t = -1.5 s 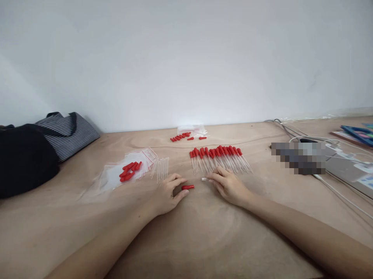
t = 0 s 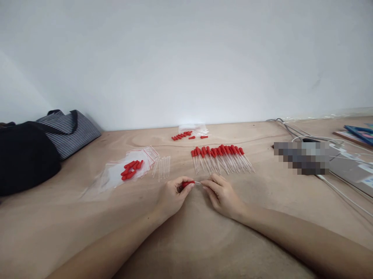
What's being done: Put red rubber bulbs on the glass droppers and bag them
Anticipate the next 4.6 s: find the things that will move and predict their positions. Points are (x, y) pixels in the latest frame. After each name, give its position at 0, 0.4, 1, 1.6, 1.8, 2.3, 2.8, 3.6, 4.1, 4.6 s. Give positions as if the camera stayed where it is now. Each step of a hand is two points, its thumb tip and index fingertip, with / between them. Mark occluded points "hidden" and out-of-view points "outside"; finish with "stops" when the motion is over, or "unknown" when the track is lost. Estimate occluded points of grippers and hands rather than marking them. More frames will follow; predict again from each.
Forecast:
red rubber bulb: (188, 183) (188, 185) (189, 188) (187, 185) (187, 184) (190, 182) (191, 181) (222, 150) hidden hidden
clear glass dropper tube: (199, 183) (199, 185) (199, 187) (198, 184) (199, 183) (200, 182) (202, 181) (227, 162) hidden hidden
red rubber bulb: hidden hidden hidden hidden hidden hidden hidden hidden (135, 165) (141, 160)
left hand: (192, 185)/(194, 184) (193, 187)/(194, 186) (193, 190)/(194, 188) (191, 186)/(192, 185) (192, 188)/(192, 182) (189, 185)/(193, 184) (192, 189)/(193, 176) (142, 165)/(138, 164) (141, 164)/(137, 165) (142, 162)/(140, 164)
right hand: (207, 188)/(198, 185) (209, 188)/(197, 185) (206, 186)/(198, 187) (203, 185)/(196, 184) (205, 183)/(196, 183) (204, 183)/(196, 182) (204, 184)/(201, 184) (219, 155)/(220, 153) (186, 161)/(187, 158) (167, 167)/(169, 163)

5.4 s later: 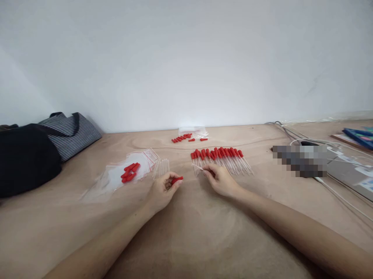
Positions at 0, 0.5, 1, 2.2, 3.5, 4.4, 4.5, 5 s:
red rubber bulb: (177, 179) (184, 181) (183, 185) (190, 184) (212, 153) hidden hidden hidden
clear glass dropper tube: (199, 168) (197, 181) (196, 186) (201, 184) (216, 164) hidden hidden hidden
red rubber bulb: hidden hidden hidden hidden (134, 166) (144, 162) (155, 164) (187, 182)
clear glass dropper tube: hidden hidden hidden hidden (169, 169) (168, 164) (173, 162) (200, 175)
left hand: (181, 182)/(180, 180) (187, 186)/(189, 182) (188, 187)/(190, 184) (187, 190)/(189, 184) (139, 170)/(136, 165) (145, 166)/(143, 165) (155, 168)/(154, 167) (189, 186)/(191, 183)
right hand: (205, 172)/(199, 173) (204, 185)/(199, 187) (203, 191)/(197, 191) (207, 185)/(202, 186) (211, 158)/(211, 157) (169, 167)/(172, 169) (176, 167)/(178, 170) (209, 180)/(203, 179)

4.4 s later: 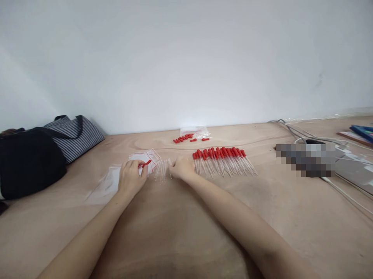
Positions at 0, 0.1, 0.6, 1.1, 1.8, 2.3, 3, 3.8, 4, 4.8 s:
red rubber bulb: (147, 163) (157, 165) (190, 182) (188, 184) (189, 189) (188, 188) (191, 184) (191, 157) (193, 156) (191, 154)
clear glass dropper tube: (170, 165) (175, 162) (203, 176) (200, 184) (200, 188) (199, 187) (201, 184) (195, 168) stops
left hand: (148, 167)/(146, 167) (157, 169)/(157, 168) (192, 186)/(194, 184) (193, 187)/(195, 183) (195, 192)/(197, 188) (195, 190)/(196, 184) (195, 192)/(192, 178) (196, 153)/(191, 150) (197, 153)/(193, 152) (136, 173)/(131, 175)
right hand: (171, 167)/(174, 170) (178, 168)/(180, 171) (212, 181)/(206, 179) (206, 187)/(200, 186) (210, 188)/(199, 189) (204, 188)/(198, 190) (205, 187)/(199, 187) (210, 181)/(205, 181) (210, 181)/(205, 181) (173, 168)/(176, 169)

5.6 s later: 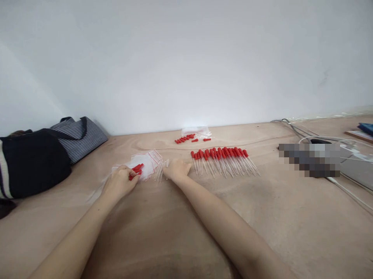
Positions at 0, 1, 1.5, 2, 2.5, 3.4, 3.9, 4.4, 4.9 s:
red rubber bulb: (133, 177) (190, 177) (187, 179) (186, 182) (187, 183) (187, 178) (186, 155) (190, 155) (190, 155)
clear glass dropper tube: (167, 165) (202, 176) (198, 179) (197, 181) (198, 183) (197, 180) (190, 168) stops
left hand: (139, 175)/(136, 180) (191, 182)/(191, 181) (193, 182)/(192, 180) (193, 185)/(191, 181) (194, 187)/(192, 182) (195, 183)/(190, 177) (193, 158)/(188, 154) (186, 154)/(182, 151) (132, 173)/(129, 175)
right hand: (166, 167)/(170, 168) (209, 181)/(203, 180) (207, 184)/(202, 186) (209, 185)/(202, 187) (212, 186)/(202, 187) (203, 184)/(198, 189) (208, 190)/(202, 188) (208, 191)/(203, 192) (176, 183)/(174, 178)

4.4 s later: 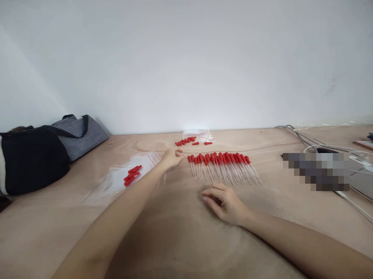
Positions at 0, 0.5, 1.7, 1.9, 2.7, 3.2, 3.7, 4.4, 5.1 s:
red rubber bulb: hidden (129, 181) (179, 187) (189, 186) (188, 186) (188, 191) (189, 194) (187, 184) (174, 162)
clear glass dropper tube: hidden (165, 173) (200, 181) (205, 181) (198, 188) (200, 193) (200, 195) (199, 189) (189, 174)
left hand: (185, 157)/(182, 154) (130, 175)/(126, 177) (182, 190)/(183, 187) (192, 189)/(192, 188) (193, 189)/(193, 188) (194, 194)/(193, 184) (195, 197)/(195, 185) (197, 191)/(193, 184) (186, 165)/(184, 171)
right hand: (207, 199)/(201, 199) (174, 188)/(172, 182) (214, 185)/(202, 181) (215, 186)/(206, 183) (206, 195)/(202, 196) (210, 194)/(202, 193) (207, 195)/(202, 197) (202, 190)/(198, 194) (208, 187)/(205, 179)

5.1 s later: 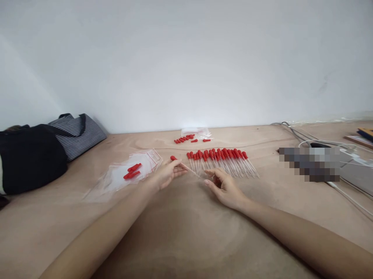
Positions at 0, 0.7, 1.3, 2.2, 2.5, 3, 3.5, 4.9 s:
red rubber bulb: (174, 158) (186, 153) stops
red rubber bulb: hidden hidden hidden (140, 167) (187, 180) (191, 179) (190, 184) (193, 185)
clear glass dropper tube: hidden hidden (163, 173) (168, 163) (201, 176) (200, 181) (201, 185) (203, 186)
left hand: (185, 161)/(183, 166) (189, 156)/(185, 162) (147, 161)/(145, 162) (143, 170)/(142, 170) (188, 184)/(190, 181) (194, 183)/(195, 181) (196, 186)/(196, 186) (199, 188)/(198, 187)
right hand: (207, 181)/(204, 174) (215, 177)/(211, 174) (208, 183)/(203, 182) (167, 168)/(167, 172) (208, 180)/(202, 179) (207, 185)/(202, 188) (207, 188)/(205, 192) (207, 186)/(204, 189)

